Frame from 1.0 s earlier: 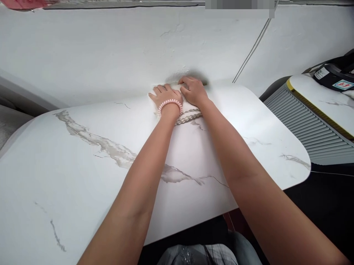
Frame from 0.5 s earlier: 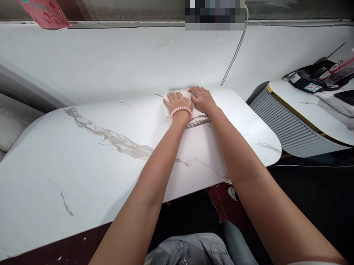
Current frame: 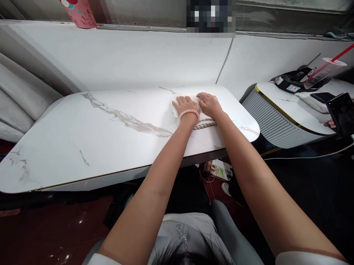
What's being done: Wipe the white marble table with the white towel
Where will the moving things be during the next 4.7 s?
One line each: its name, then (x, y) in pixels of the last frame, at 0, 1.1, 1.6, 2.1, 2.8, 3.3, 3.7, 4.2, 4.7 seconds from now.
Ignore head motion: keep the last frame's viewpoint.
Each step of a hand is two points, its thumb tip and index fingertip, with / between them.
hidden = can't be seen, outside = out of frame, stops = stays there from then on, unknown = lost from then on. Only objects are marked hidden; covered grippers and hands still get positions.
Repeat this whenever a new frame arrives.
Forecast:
white towel: (197, 113) (225, 123) (216, 102) (210, 96) (221, 102) (231, 126) (225, 132) (197, 114) (189, 97)
left hand: (193, 101)/(186, 98) (223, 110)/(213, 104) (215, 91)/(208, 88) (209, 82)/(203, 83) (219, 91)/(210, 88) (233, 114)/(221, 108) (224, 120)/(213, 112) (195, 101)/(187, 97) (186, 86)/(181, 85)
right hand: (201, 101)/(195, 98) (229, 110)/(223, 106) (219, 90)/(215, 89) (214, 82)/(210, 81) (222, 93)/(218, 89) (237, 114)/(230, 110) (228, 119)/(221, 114) (200, 101)/(196, 98) (192, 87)/(189, 84)

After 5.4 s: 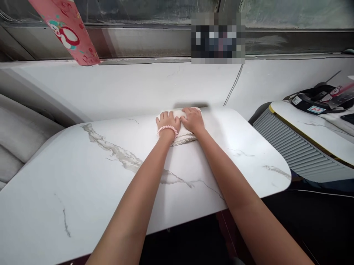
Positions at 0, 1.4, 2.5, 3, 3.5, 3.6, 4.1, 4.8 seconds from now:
white towel: (180, 127) (170, 198) (137, 136) (132, 129) (118, 135) (117, 139) (112, 155) (75, 213)
left hand: (175, 117)/(172, 113) (163, 182)/(158, 164) (133, 124)/(133, 119) (126, 118)/(126, 114) (109, 125)/(111, 120) (108, 127)/(111, 122) (99, 144)/(103, 136) (58, 197)/(72, 177)
right hand: (182, 116)/(181, 112) (172, 178)/(170, 169) (138, 123)/(141, 122) (133, 116)/(134, 116) (117, 123)/(120, 123) (116, 126)/(118, 126) (106, 144)/(111, 142) (51, 213)/(74, 194)

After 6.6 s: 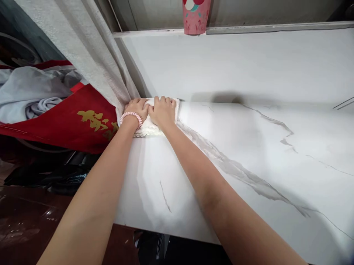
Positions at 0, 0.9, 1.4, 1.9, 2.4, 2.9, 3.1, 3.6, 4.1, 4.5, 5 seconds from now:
white towel: (150, 117) (164, 129) (137, 165) (166, 190) (180, 143) (182, 115) (182, 112) (199, 114) (216, 123) (222, 142) (236, 191)
left hand: (147, 104)/(147, 101) (159, 116)/(159, 109) (130, 150)/(133, 139) (157, 174)/(155, 157) (174, 129)/(174, 121) (178, 102)/(177, 98) (178, 99)/(177, 96) (194, 101)/(190, 98) (214, 110)/(209, 104) (219, 128)/(212, 119) (235, 175)/(222, 155)
right hand: (152, 104)/(156, 104) (165, 117)/(170, 116) (135, 157)/(145, 147) (168, 184)/(170, 170) (183, 132)/(182, 129) (185, 103)/(185, 102) (185, 100)/(186, 100) (203, 103)/(199, 99) (225, 113)/(220, 106) (232, 133)/(225, 124) (251, 182)/(240, 163)

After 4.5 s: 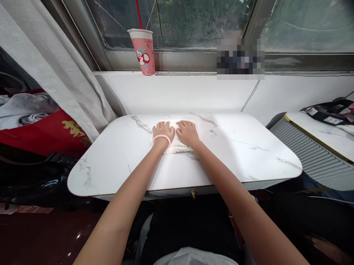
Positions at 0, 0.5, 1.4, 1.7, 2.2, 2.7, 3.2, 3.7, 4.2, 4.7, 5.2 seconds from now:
white towel: (176, 137) (182, 164) (210, 166) (215, 166) (217, 166) (217, 167) (218, 167) (215, 165) (203, 136) (204, 122) (220, 125)
left hand: (171, 127)/(168, 123) (176, 150)/(172, 142) (211, 152)/(207, 145) (211, 152)/(206, 142) (211, 152)/(206, 142) (211, 152)/(205, 143) (213, 151)/(208, 144) (218, 154)/(209, 143) (203, 125)/(199, 119) (205, 113)/(200, 109) (222, 117)/(215, 112)
right hand: (178, 128)/(176, 125) (184, 152)/(181, 145) (214, 149)/(212, 147) (223, 154)/(219, 144) (245, 169)/(237, 162) (248, 179)/(242, 174) (264, 175)/(258, 178) (217, 151)/(214, 142) (205, 123)/(202, 119) (206, 112)/(203, 109) (224, 116)/(220, 112)

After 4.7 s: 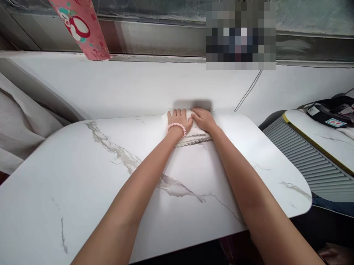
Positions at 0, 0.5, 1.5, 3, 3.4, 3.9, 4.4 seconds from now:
white towel: (190, 127) (209, 130) (246, 189) (233, 130) (228, 124) (231, 125) (252, 146)
left hand: (190, 116)/(184, 110) (212, 122)/(203, 114) (255, 176)/(233, 156) (238, 119)/(228, 112) (232, 113)/(224, 109) (236, 116)/(226, 110) (257, 137)/(243, 126)
right hand: (192, 114)/(189, 110) (214, 119)/(210, 114) (255, 170)/(242, 155) (239, 117)/(233, 112) (235, 111)/(232, 107) (237, 114)/(233, 110) (258, 133)/(251, 126)

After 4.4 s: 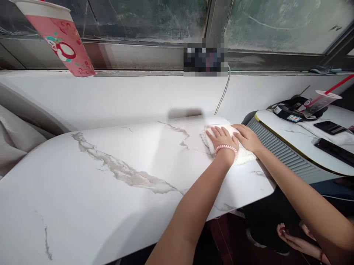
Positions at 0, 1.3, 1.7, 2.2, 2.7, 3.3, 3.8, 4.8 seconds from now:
white towel: (230, 144) (204, 194) (190, 160) (184, 137) (175, 130) (162, 138) (157, 155) (121, 200)
left hand: (232, 136)/(221, 128) (207, 183)/(196, 163) (194, 151)/(187, 139) (185, 127)/(180, 121) (175, 121)/(172, 116) (160, 129)/(159, 123) (155, 147)/(154, 138) (114, 185)/(118, 168)
right hand: (234, 132)/(229, 127) (208, 173)/(203, 161) (198, 144)/(195, 139) (189, 123)/(187, 121) (179, 118)/(180, 117) (166, 127)/(167, 123) (162, 145)/(163, 140) (124, 178)/(128, 173)

